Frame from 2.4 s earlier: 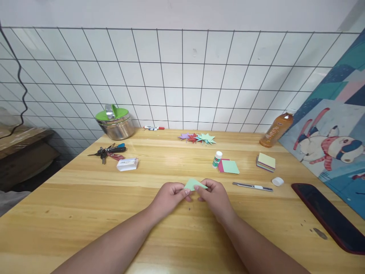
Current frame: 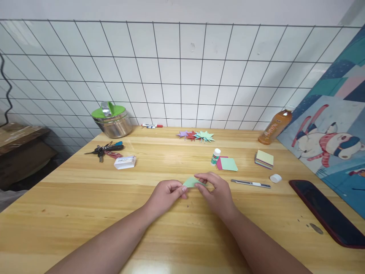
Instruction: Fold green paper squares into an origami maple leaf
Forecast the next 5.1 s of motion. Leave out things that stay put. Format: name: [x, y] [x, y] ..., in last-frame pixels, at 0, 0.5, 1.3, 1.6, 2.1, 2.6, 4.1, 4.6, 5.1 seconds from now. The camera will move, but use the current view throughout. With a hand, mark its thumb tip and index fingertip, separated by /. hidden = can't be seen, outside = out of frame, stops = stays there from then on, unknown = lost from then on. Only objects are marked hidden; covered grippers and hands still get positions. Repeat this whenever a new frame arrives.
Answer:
left hand: [188, 188]/[187, 197] [183, 179]/[189, 191] [188, 187]/[192, 192] [189, 187]/[193, 195] [194, 195]/[192, 198] [193, 194]/[194, 196] [193, 190]/[192, 197] [191, 187]/[191, 192] [190, 189]/[189, 193]
right hand: [198, 184]/[195, 176] [200, 183]/[195, 183] [193, 185]/[194, 185] [195, 182]/[198, 184] [197, 183]/[202, 185] [195, 183]/[199, 185] [195, 182]/[201, 167] [188, 187]/[190, 188] [201, 177]/[203, 182]

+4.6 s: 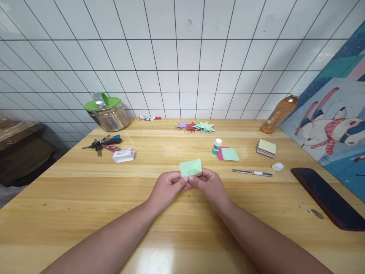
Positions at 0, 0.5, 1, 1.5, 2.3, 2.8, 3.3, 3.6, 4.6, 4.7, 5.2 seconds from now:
folded light green origami paper: [190, 167] [191, 168] [194, 173] [193, 174] [192, 173] [193, 174] [195, 173] [193, 175] [193, 178] stops
left hand: [191, 178]/[192, 183] [190, 180]/[190, 184] [190, 180]/[190, 187] [185, 174]/[186, 176] [183, 171]/[183, 172] [184, 172]/[186, 174] [175, 163]/[180, 164] [183, 171]/[184, 174] [186, 174]/[185, 178] [187, 175]/[186, 179] [189, 177]/[186, 182]
right hand: [188, 178]/[190, 179] [201, 168]/[204, 173] [195, 174]/[198, 176] [195, 179]/[201, 180] [193, 177]/[200, 180] [192, 178]/[189, 176] [194, 176]/[196, 179] [193, 177]/[197, 181] [190, 178]/[191, 173] [190, 177]/[192, 175] [188, 180]/[189, 172]

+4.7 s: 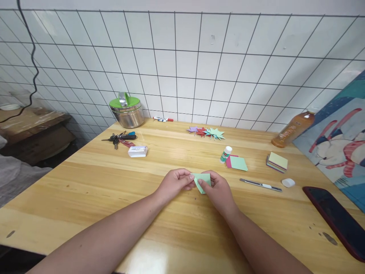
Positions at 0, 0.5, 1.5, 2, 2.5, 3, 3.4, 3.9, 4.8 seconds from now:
folded light green origami paper: [202, 181] [201, 181] [200, 183] [200, 185] [199, 185] [202, 186] [199, 183] [200, 185] [199, 188]
left hand: [197, 177]/[195, 180] [198, 179]/[194, 184] [194, 175]/[194, 178] [198, 178]/[197, 178] [195, 177]/[196, 180] [198, 178]/[197, 183] [193, 175]/[193, 178] stops
right hand: [199, 180]/[200, 178] [197, 182]/[198, 175] [203, 177]/[198, 173] [203, 179]/[198, 175] [203, 179]/[197, 177] [199, 182]/[197, 179] [206, 183]/[195, 177] [204, 182]/[196, 179] [202, 184]/[195, 181]

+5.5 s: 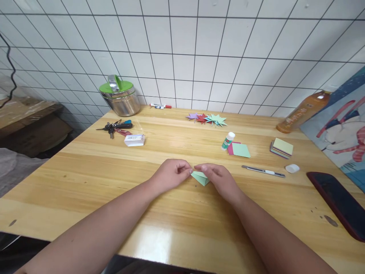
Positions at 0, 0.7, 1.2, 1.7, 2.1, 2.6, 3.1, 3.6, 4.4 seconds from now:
folded light green origami paper: [200, 178] [200, 179] [201, 180] [201, 180] [201, 179] [197, 168] [199, 180] [196, 184] [196, 181]
left hand: [192, 170]/[191, 175] [195, 172]/[194, 176] [194, 173]/[194, 178] [194, 174]/[194, 180] [193, 172]/[192, 178] [200, 167]/[202, 167] [200, 178]/[192, 187] [200, 180]/[186, 186] [199, 178]/[185, 182]
right hand: [203, 168]/[195, 168] [198, 172]/[193, 174] [199, 173]/[196, 178] [199, 173]/[197, 177] [203, 171]/[200, 177] [203, 162]/[198, 164] [199, 169]/[196, 170] [199, 168]/[203, 176] [203, 164]/[196, 164]

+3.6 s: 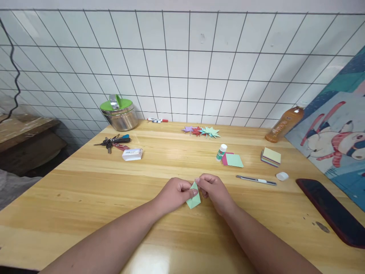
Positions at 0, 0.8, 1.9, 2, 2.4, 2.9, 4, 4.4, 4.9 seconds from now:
folded light green origami paper: [193, 196] [193, 193] [192, 176] [193, 177] [191, 176] [191, 179] [193, 173] stops
left hand: [197, 192]/[184, 199] [196, 190]/[183, 195] [193, 179]/[194, 181] [194, 180]/[194, 182] [190, 178]/[191, 181] [193, 182]/[192, 187] [192, 181]/[192, 187] [191, 178]/[192, 185] [192, 178]/[192, 188]
right hand: [196, 180]/[200, 188] [199, 176]/[193, 176] [196, 179]/[199, 184] [197, 179]/[200, 185] [203, 185]/[192, 179] [198, 187]/[192, 186] [194, 182]/[196, 168] [197, 177]/[196, 180] [197, 176]/[197, 183]

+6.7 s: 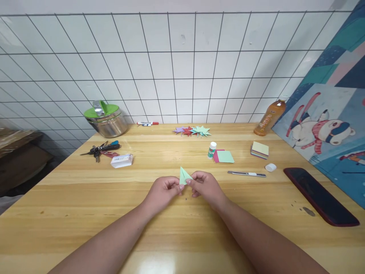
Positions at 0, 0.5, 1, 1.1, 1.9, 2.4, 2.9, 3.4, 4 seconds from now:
folded light green origami paper: [184, 177] [181, 179] [179, 181] [179, 181] [188, 189] [182, 178] [181, 175] [182, 175] [185, 183]
left hand: [185, 185]/[182, 193] [182, 181]/[180, 185] [181, 178]/[178, 186] [181, 179]/[178, 186] [187, 192]/[180, 200] [184, 182]/[180, 189] [182, 179]/[179, 187] [180, 175]/[181, 180] [180, 182]/[185, 186]
right hand: [185, 182]/[189, 184] [183, 184]/[188, 186] [181, 189]/[187, 190] [182, 188]/[188, 190] [189, 178]/[191, 183] [185, 183]/[189, 188] [186, 182]/[189, 187] [189, 177]/[190, 181] [186, 187]/[186, 185]

